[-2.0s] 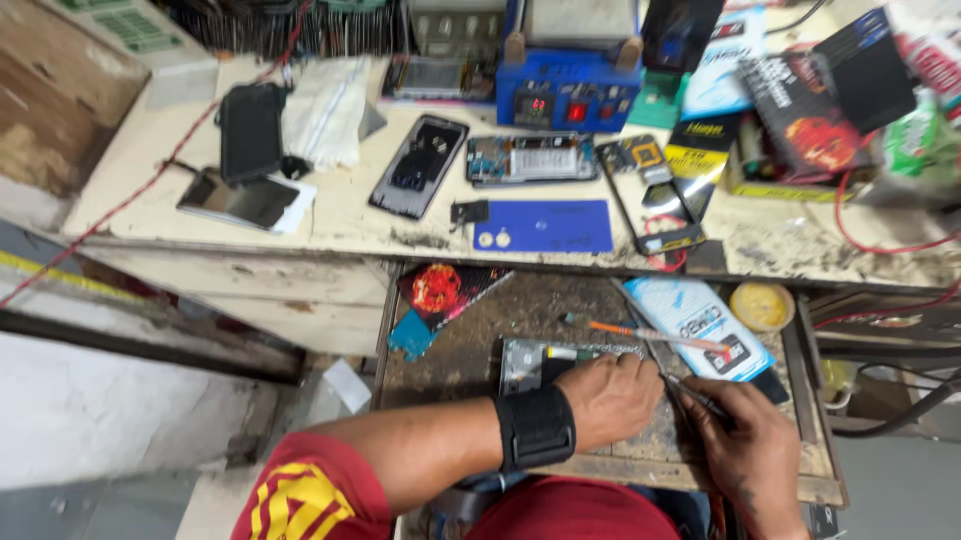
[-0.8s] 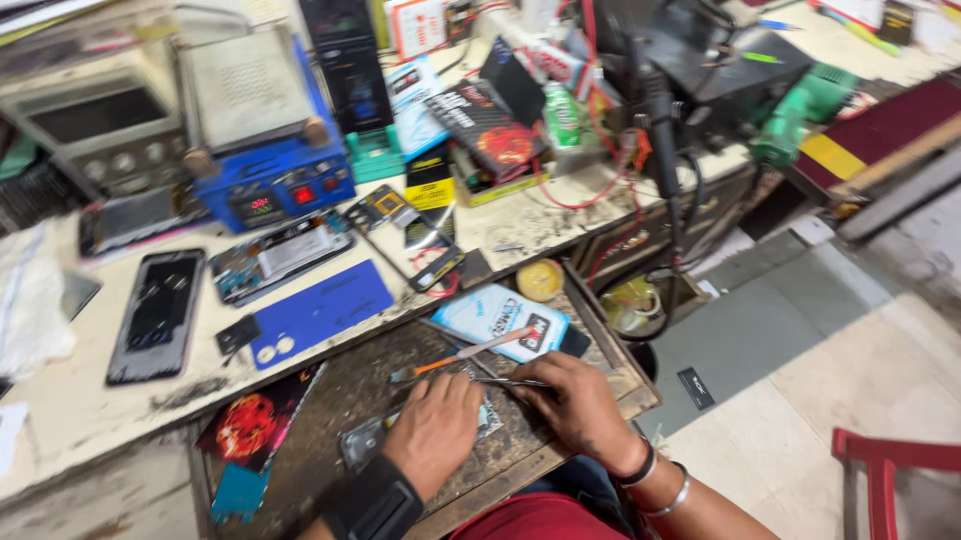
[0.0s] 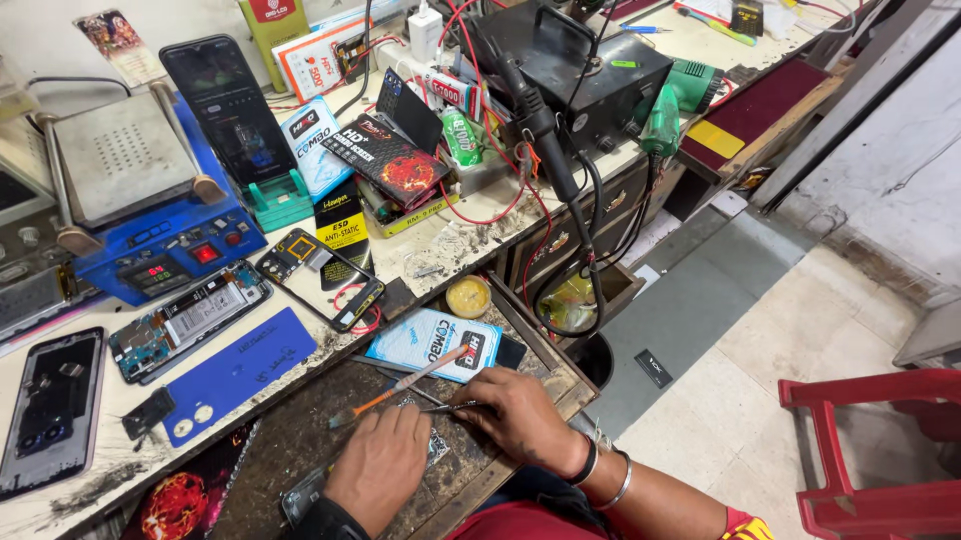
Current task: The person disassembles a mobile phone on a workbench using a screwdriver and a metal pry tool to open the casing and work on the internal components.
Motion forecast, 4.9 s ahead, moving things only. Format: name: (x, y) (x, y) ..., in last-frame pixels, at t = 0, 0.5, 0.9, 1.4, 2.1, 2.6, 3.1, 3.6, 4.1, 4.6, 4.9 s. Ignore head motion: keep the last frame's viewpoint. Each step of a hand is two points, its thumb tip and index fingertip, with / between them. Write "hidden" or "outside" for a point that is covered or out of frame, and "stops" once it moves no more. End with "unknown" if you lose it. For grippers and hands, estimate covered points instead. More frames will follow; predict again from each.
small metal precision screwdriver: (455, 407) (453, 410) (456, 407) (445, 404) (457, 430) (450, 407) (576, 219) (491, 315) (444, 440) (450, 429) (446, 442)
left hand: (411, 446)/(408, 435) (412, 447)/(406, 437) (411, 439)/(409, 427) (383, 430)/(382, 421) (302, 455)/(299, 458) (280, 438)/(285, 413) (291, 436)/(292, 421) (296, 445)/(304, 424) (324, 461)/(323, 451) (350, 460)/(341, 454) (366, 464)/(346, 450)
right hand: (461, 416)/(459, 401) (460, 420)/(460, 406) (464, 416)/(463, 403) (458, 413)/(456, 399) (456, 435)/(450, 423) (451, 417)/(448, 403) (593, 240)/(589, 203) (502, 323)/(501, 296) (454, 448)/(449, 433) (464, 425)/(450, 413) (462, 438)/(446, 428)

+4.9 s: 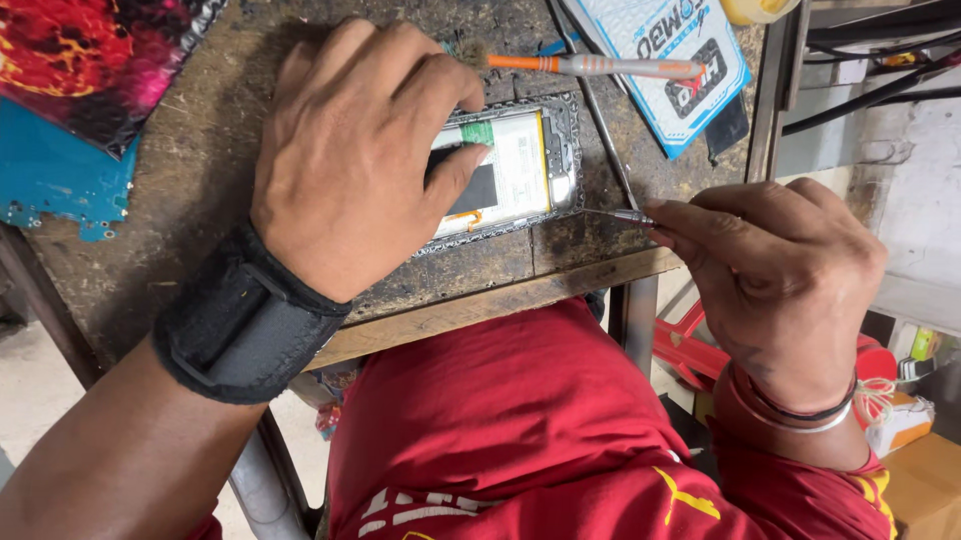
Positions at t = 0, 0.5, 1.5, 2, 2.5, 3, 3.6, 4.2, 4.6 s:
small metal precision screwdriver: (634, 218) (633, 219) hidden hidden (612, 214) stops
left hand: (472, 151)/(463, 105) (485, 150)/(471, 106) (507, 124)/(495, 62) (499, 129)/(494, 76) (486, 150)/(473, 109) (483, 151)/(466, 119) (490, 147)/(469, 114) (492, 147)/(469, 108) (491, 151)/(472, 105)
right hand: (662, 231)/(664, 204) (654, 228)/(664, 208) (683, 248)/(696, 229) (680, 248)/(654, 230) (648, 246)/(648, 218) (657, 240)/(628, 212) (646, 244)/(657, 216) (664, 251)/(633, 217) (672, 227)/(638, 203)

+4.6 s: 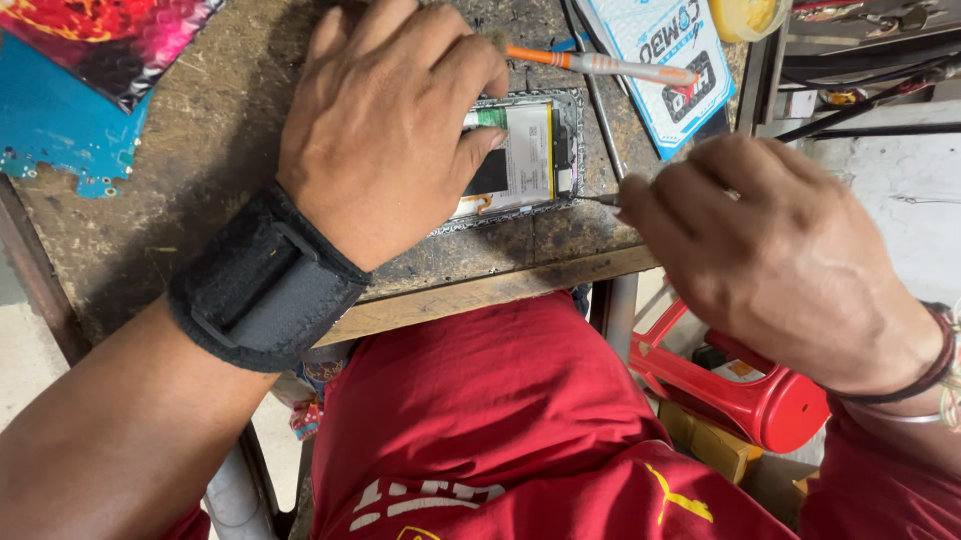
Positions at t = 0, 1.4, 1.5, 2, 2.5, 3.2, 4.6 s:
small metal precision screwdriver: (608, 201) (626, 206) (631, 203) (599, 130) (590, 127) (603, 145) (580, 150)
left hand: (496, 138)/(486, 89) (516, 156)/(522, 142) (518, 165)/(524, 154) (531, 197)/(530, 195) (554, 197)/(551, 176) (558, 206)/(557, 181) (539, 179)/(540, 155)
right hand: (665, 219)/(634, 195) (669, 252)/(608, 206) (684, 247)/(625, 200) (604, 161)/(620, 123) (593, 145)/(594, 95) (596, 158)/(596, 110) (559, 155)/(557, 112)

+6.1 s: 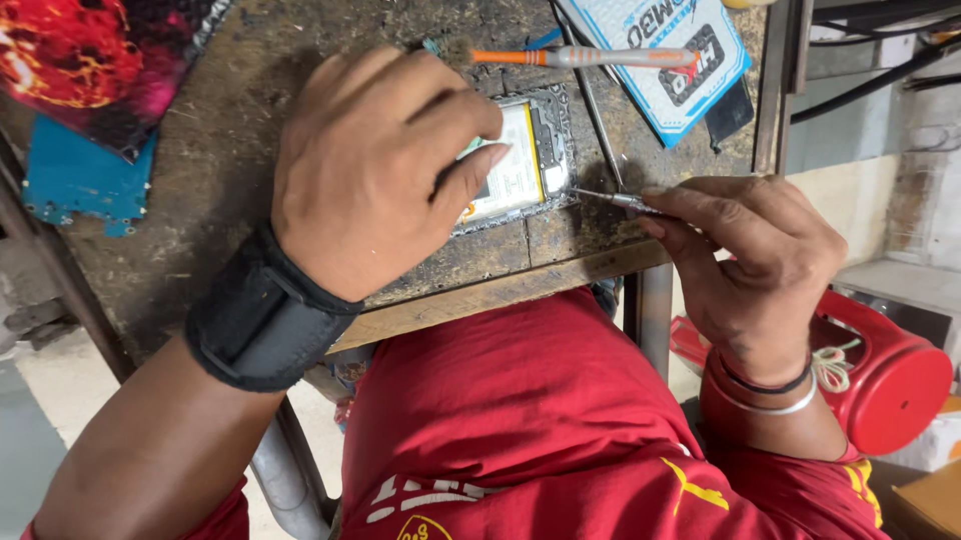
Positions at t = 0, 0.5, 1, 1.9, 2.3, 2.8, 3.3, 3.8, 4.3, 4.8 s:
small metal precision screwdriver: (628, 202) (633, 146) (568, 139) (580, 138) (581, 140) (613, 170) (622, 198) (602, 191) (569, 194) (573, 193)
left hand: (497, 150)/(479, 135) (556, 203)/(554, 198) (566, 207)/(554, 188) (457, 106)/(470, 87) outside (422, 61)/(410, 51) (425, 68)/(414, 62) (428, 67)/(416, 64) (420, 71)/(403, 70) (412, 69)/(395, 72)
right hand: (646, 210)/(660, 190) (627, 152)/(638, 135) (598, 153)/(584, 123) (586, 157)/(591, 123) (582, 156)/(587, 118) (629, 178)/(638, 158) (643, 210)/(646, 180) (661, 218)/(621, 186) (649, 214)/(635, 212) (637, 223)/(597, 189)

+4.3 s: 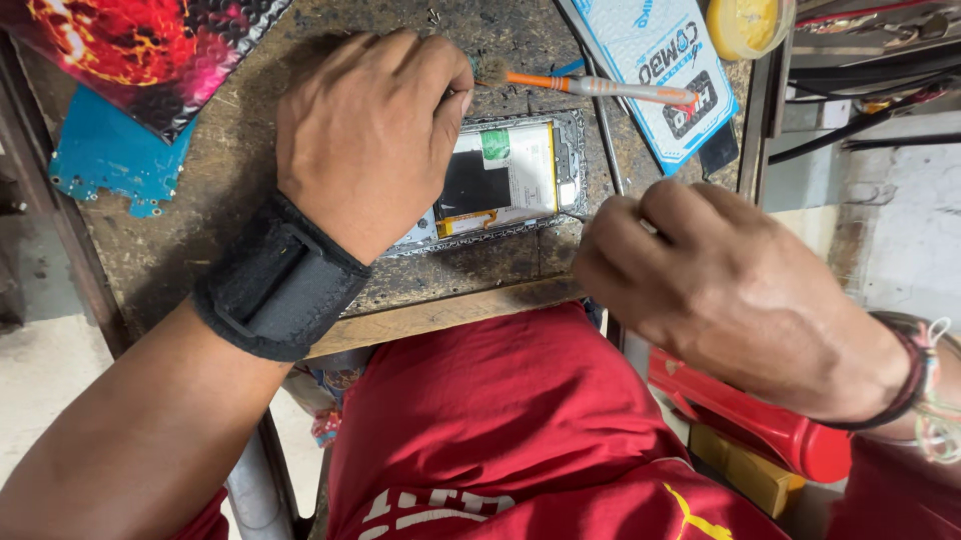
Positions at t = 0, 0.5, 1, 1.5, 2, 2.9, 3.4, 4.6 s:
small metal precision screwdriver: (583, 219) (588, 218) (593, 221) (592, 220) (602, 218) (618, 149) (599, 151) (590, 161)
left hand: (454, 101)/(440, 99) (449, 99)/(435, 101) (452, 99)/(437, 100) (490, 147)/(494, 137) (526, 216)/(526, 211) (539, 227)/(532, 220) (548, 234)/(545, 215) (499, 169)/(511, 143)
right hand: (654, 240)/(642, 237) (646, 247)/(611, 215) (647, 246)/(610, 209) (647, 246)/(609, 212) (643, 258)/(606, 224) (609, 166)/(627, 136) (593, 169)/(596, 123) (579, 173)/(589, 146)

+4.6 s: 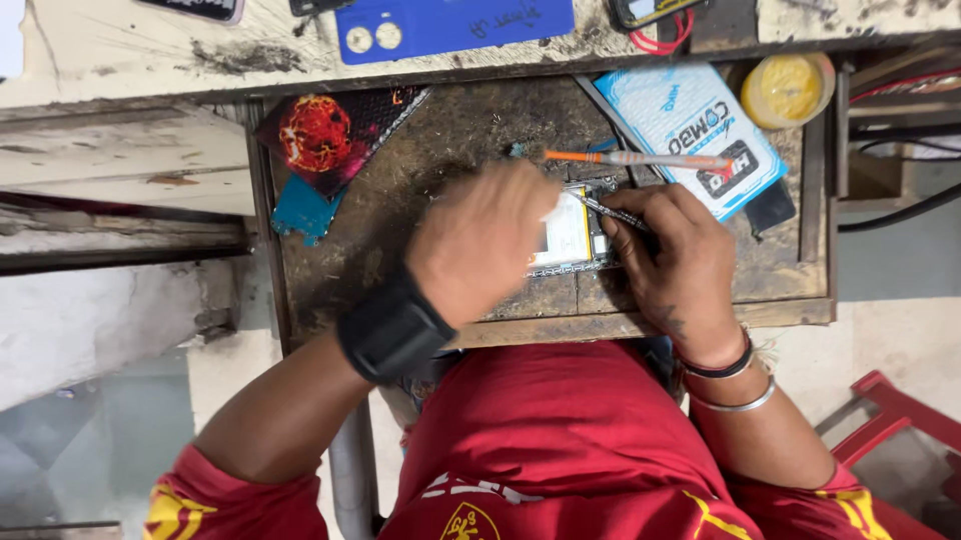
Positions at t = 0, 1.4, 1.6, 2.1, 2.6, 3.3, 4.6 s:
small metal precision screwdriver: (616, 214) (681, 231) (656, 217) (641, 192) (631, 192) (616, 192) (615, 193)
left hand: (536, 218)/(545, 200) (522, 507)/(531, 528) (529, 505)/(520, 522) (531, 358)/(542, 327) (525, 285)/(532, 203) (518, 285)/(527, 210) (524, 281)/(527, 216)
right hand: (607, 223)/(613, 203) (686, 240)/(691, 226) (679, 230)/(680, 213) (674, 204)/(658, 193) (669, 202)/(658, 189) (652, 218)/(636, 202) (645, 204)/(624, 192)

